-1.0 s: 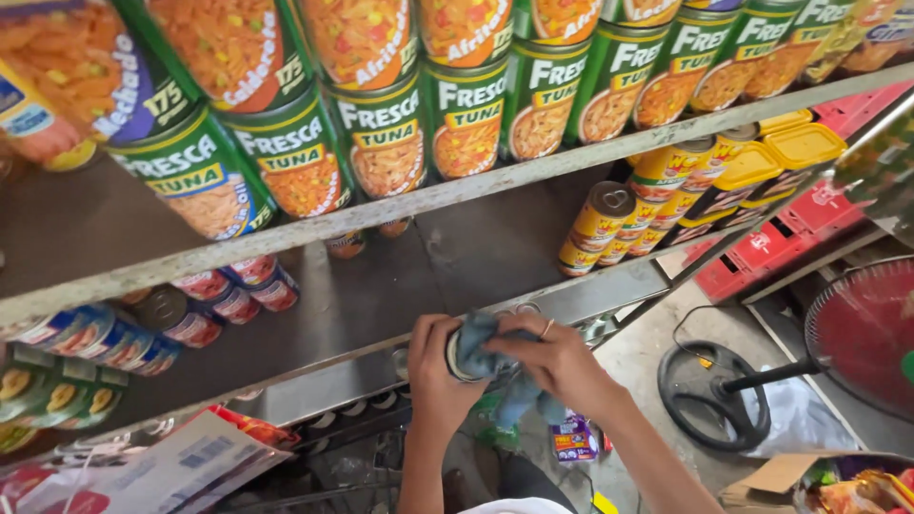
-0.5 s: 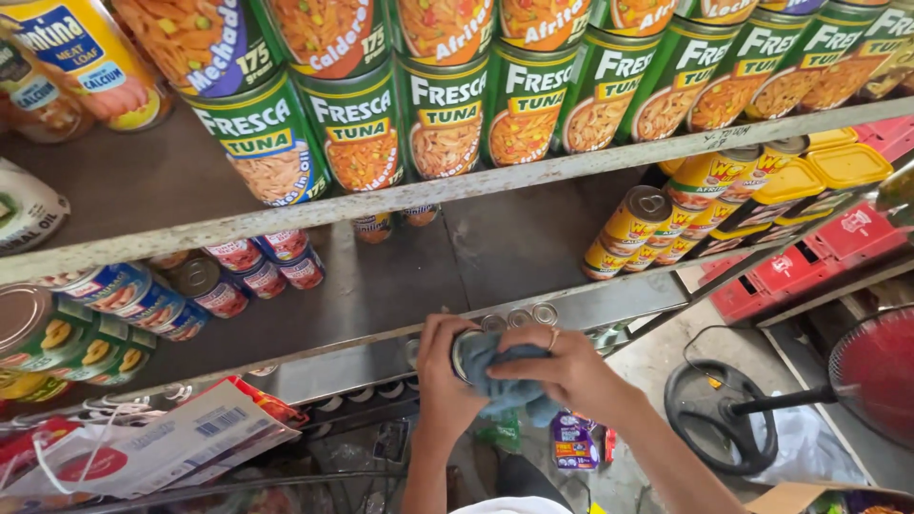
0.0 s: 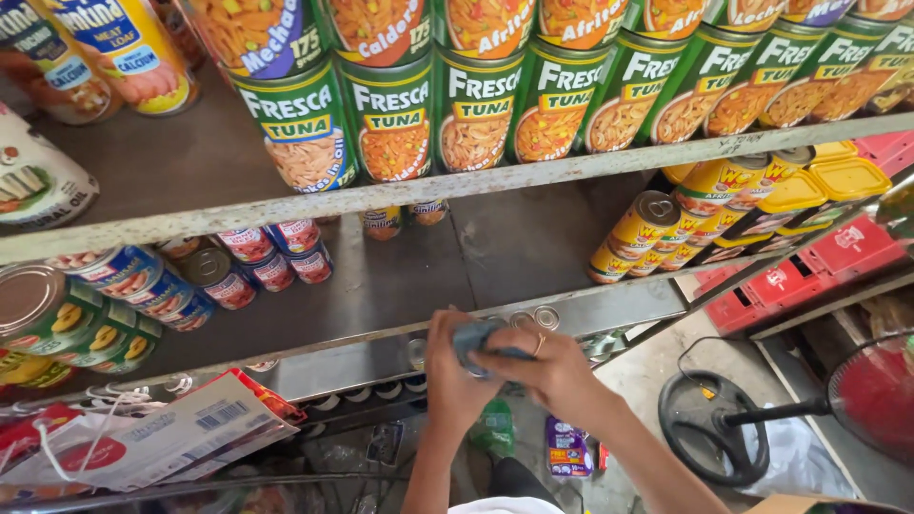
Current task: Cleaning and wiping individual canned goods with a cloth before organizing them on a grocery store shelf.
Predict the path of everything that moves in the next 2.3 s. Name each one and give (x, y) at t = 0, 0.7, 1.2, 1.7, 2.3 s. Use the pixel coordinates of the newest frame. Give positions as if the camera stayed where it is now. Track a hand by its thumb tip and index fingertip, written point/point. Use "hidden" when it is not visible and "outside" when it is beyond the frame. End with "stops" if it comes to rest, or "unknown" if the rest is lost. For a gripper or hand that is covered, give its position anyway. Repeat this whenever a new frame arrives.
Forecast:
small blue and red can: (470, 350) (470, 355) (449, 340) (445, 349) (462, 345)
blue-gray cloth: (493, 347) (503, 355) (506, 378) (445, 332) (490, 375)
left hand: (503, 358)/(468, 320) (498, 358)/(467, 329) (430, 323)/(443, 320) (425, 338)/(443, 324) (421, 334)/(442, 322)
right hand: (520, 380)/(477, 351) (522, 368)/(474, 347) (527, 318)/(518, 299) (469, 358)/(459, 308) (494, 340)/(486, 301)

